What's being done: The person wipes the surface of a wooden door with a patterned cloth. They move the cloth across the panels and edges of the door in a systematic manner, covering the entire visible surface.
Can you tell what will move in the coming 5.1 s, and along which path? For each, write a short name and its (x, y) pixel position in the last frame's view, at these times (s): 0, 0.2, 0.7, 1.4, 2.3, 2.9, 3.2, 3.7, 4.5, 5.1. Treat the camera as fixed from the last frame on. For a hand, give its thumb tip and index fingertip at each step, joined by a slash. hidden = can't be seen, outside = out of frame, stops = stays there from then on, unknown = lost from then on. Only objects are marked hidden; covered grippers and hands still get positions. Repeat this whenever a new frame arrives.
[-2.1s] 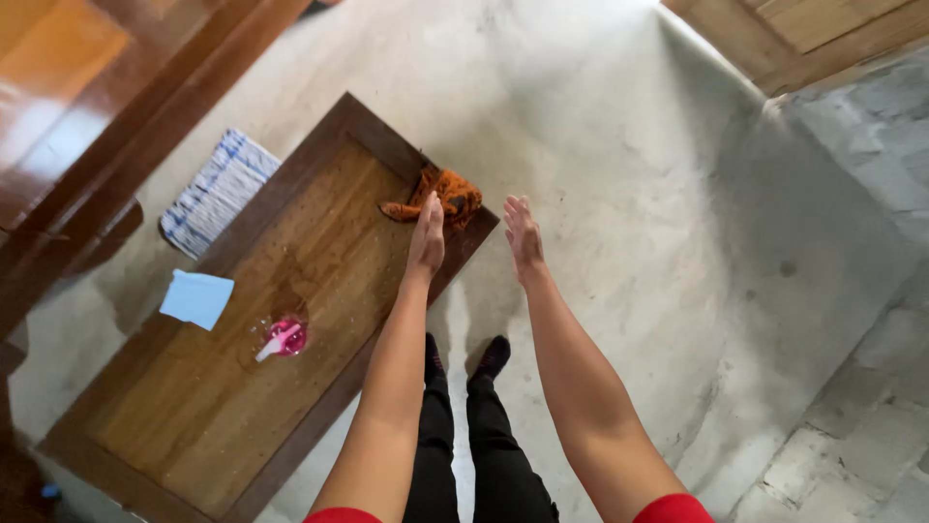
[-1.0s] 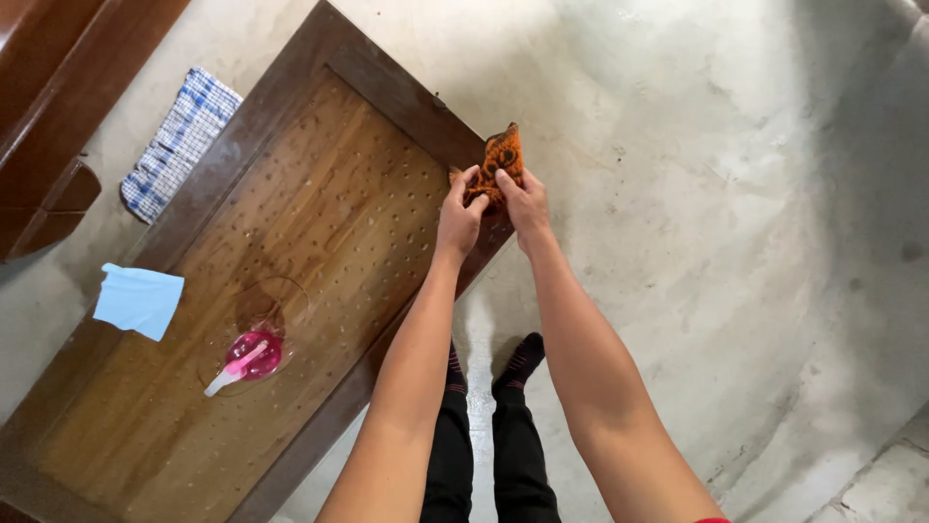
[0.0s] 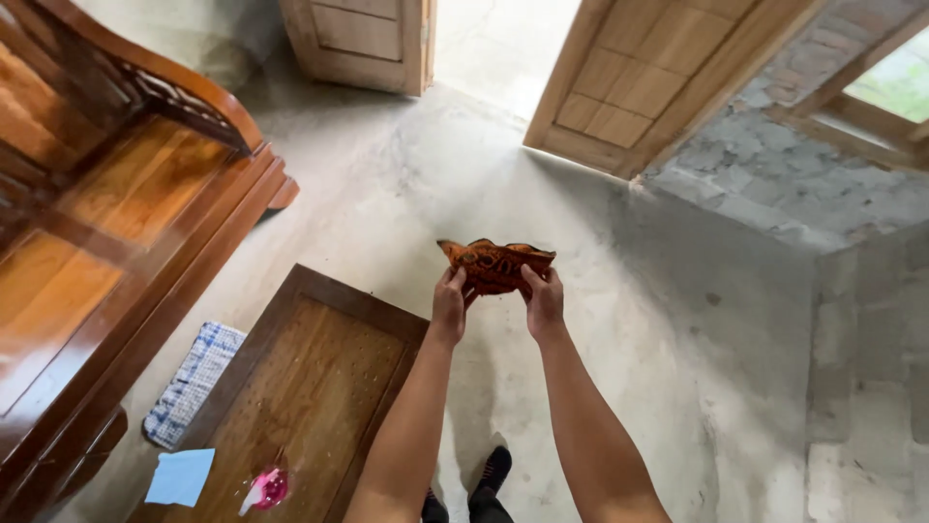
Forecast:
orange and black patterned cloth: (496, 264) (540, 262) (627, 275) (621, 174) (670, 12) outside outside outside outside outside
wooden panel door: (646, 61) (646, 61) (646, 61) (646, 61) (646, 61) (646, 61) (646, 61) outside outside outside
left hand: (464, 266)/(467, 258) (515, 255)/(518, 247) (598, 236)/(596, 244) (624, 147)/(625, 152) (662, 21)/outside outside outside outside outside outside
right hand: (523, 264)/(532, 258) (558, 263)/(595, 250) (640, 264)/(636, 248) (648, 169)/(642, 170) (700, 11)/(693, 11) outside outside outside outside outside

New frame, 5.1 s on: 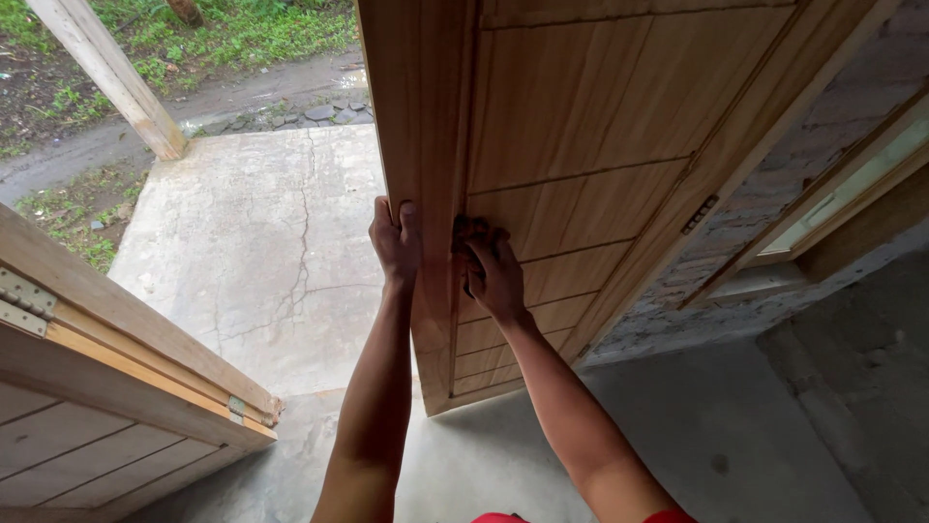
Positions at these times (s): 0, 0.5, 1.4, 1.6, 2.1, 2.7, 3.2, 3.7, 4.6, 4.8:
orange and black patterned cloth: (475, 241) (483, 249) (557, 208) (467, 229) (613, 204) (475, 237) (554, 214) (574, 213) (613, 199) (580, 215)
wooden panel door: (555, 177) (557, 178) (549, 179) (550, 180) (555, 180) (559, 191) (555, 182) (558, 184) (537, 186) (524, 186)
left hand: (410, 203)/(405, 212) (410, 204)/(407, 216) (403, 204)/(401, 219) (407, 206)/(403, 221) (407, 206)/(404, 219) (406, 194)/(407, 211) (402, 188)/(402, 206) (401, 188)/(400, 206) (401, 177)/(408, 193) (401, 172)/(407, 191)
right hand: (472, 264)/(461, 232) (484, 267)/(478, 231) (557, 213)/(562, 180) (465, 233)/(452, 196) (613, 200)/(619, 170) (474, 250)/(469, 212) (548, 225)/(562, 184) (576, 221)/(587, 177) (610, 222)/(623, 174) (576, 230)/(582, 185)

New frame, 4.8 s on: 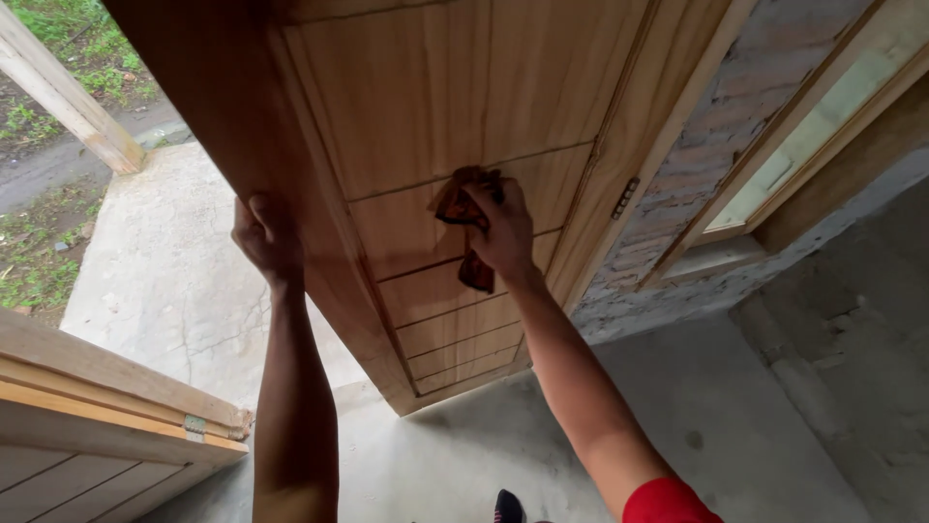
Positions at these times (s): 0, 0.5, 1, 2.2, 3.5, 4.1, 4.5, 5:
orange and black patterned cloth: (467, 211) (508, 186) (570, 174) (513, 201) (466, 230) (455, 199) (322, 241) (529, 184)
left hand: (254, 190)/(275, 206) (243, 195)/(267, 208) (232, 199)/(261, 214) (243, 200)/(268, 220) (243, 201)/(266, 216) (244, 209)/(271, 219) (258, 205)/(274, 220) (258, 207)/(271, 226)
right hand: (468, 226)/(463, 181) (504, 208)/(505, 164) (569, 177)/(581, 138) (525, 196)/(532, 158) (469, 230)/(468, 185) (442, 204)/(447, 188) (328, 261)/(313, 222) (532, 181)/(550, 157)

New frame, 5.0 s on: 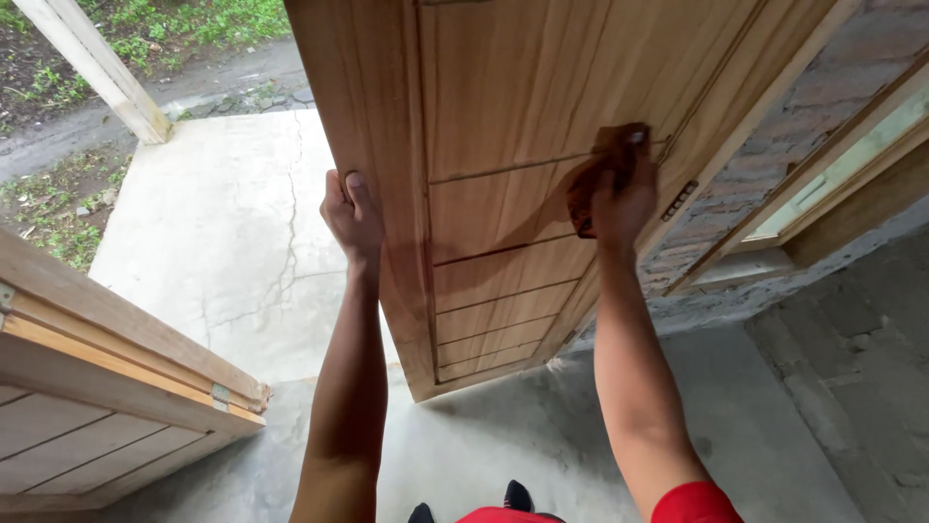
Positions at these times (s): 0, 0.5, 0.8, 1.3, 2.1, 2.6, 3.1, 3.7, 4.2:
orange and black patterned cloth: (604, 174) (409, 215) (408, 274) (395, 282) (404, 282) (470, 282) (498, 254) (495, 271) (489, 267)
wooden panel door: (525, 166) (519, 169) (510, 167) (502, 170) (509, 174) (494, 174) (481, 172) (484, 175) (490, 167)
left hand: (354, 173)/(359, 193) (350, 183)/(356, 196) (349, 213)/(359, 223) (345, 218)/(357, 229) (333, 226)/(352, 233) (313, 228)/(330, 224) (304, 238)/(314, 225) (304, 236)/(319, 240) (347, 269)/(351, 258)
right hand: (607, 172)/(629, 150) (405, 219)/(407, 196) (393, 271)/(390, 254) (401, 265)/(405, 255) (408, 294)/(401, 273) (465, 289)/(472, 271) (482, 266)/(496, 259) (484, 280)/(488, 260) (466, 264)/(479, 263)

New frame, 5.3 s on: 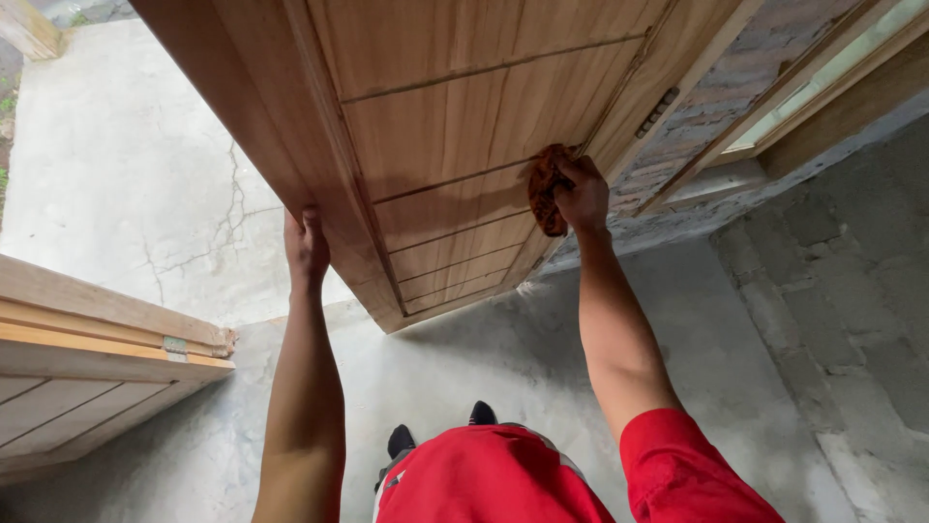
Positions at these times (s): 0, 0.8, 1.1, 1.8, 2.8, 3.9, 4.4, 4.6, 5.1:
orange and black patterned cloth: (549, 186) (438, 223) (545, 190) (460, 216) (389, 252) (359, 184) (572, 127) (596, 86) (304, 170)
wooden panel door: (472, 71) (471, 71) (458, 64) (455, 66) (461, 69) (454, 75) (447, 65) (457, 66) (452, 74)
left hand: (310, 210)/(308, 183) (308, 206)/(305, 182) (298, 205)/(295, 178) (296, 207)/(294, 182) (296, 207)/(291, 183) (294, 214)/(286, 184) (286, 207)/(281, 181) (288, 204)/(287, 184) (289, 207)/(295, 200)
right hand: (557, 180)/(549, 156) (434, 226)/(425, 198) (548, 180)/(554, 154) (462, 222)/(454, 188) (400, 246)/(375, 213) (341, 191)/(378, 224) (569, 131)/(587, 110) (593, 92)/(633, 67) (314, 187)/(292, 171)

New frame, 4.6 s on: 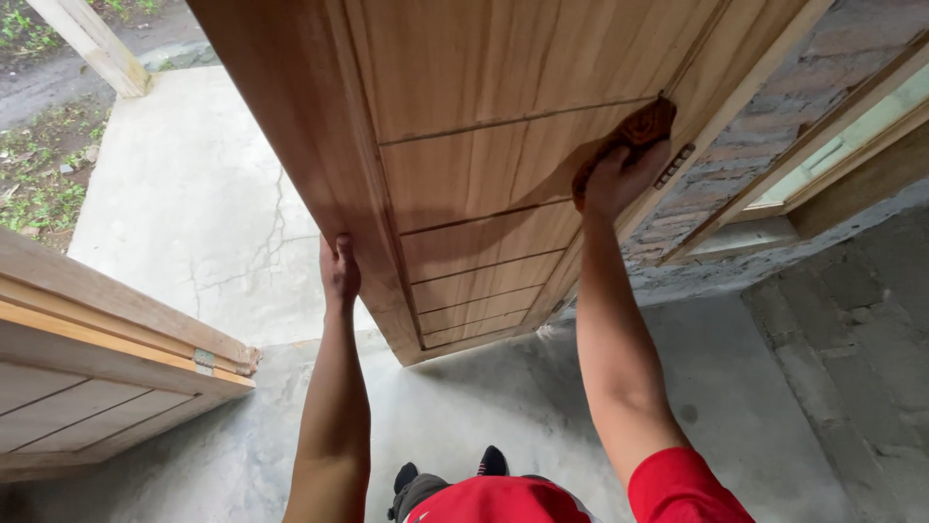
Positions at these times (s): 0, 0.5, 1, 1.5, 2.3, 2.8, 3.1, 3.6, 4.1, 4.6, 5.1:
orange and black patterned cloth: (627, 142) (365, 205) (380, 257) (383, 229) (399, 255) (529, 245) (487, 250) (578, 238) (498, 244) (546, 243) (384, 270)
wooden panel door: (501, 121) (496, 128) (498, 136) (491, 136) (491, 136) (492, 138) (500, 142) (483, 140) (467, 136) (470, 145) (484, 141)
left hand: (343, 234)/(341, 216) (343, 236)/(346, 230) (343, 237)/(345, 242) (334, 242)/(339, 248) (331, 245)/(337, 235) (333, 251)/(337, 229) (344, 256)/(337, 225) (337, 252)/(335, 231) (324, 247)/(328, 235) stops
right hand: (625, 147)/(662, 127) (370, 220)/(355, 206) (379, 265)/(372, 250) (376, 242)/(377, 230) (399, 272)/(414, 238) (535, 244)/(538, 247) (482, 248)/(492, 230) (587, 237)/(623, 224) (506, 235)/(494, 227) (543, 249)/(563, 230) (382, 296)/(383, 272)

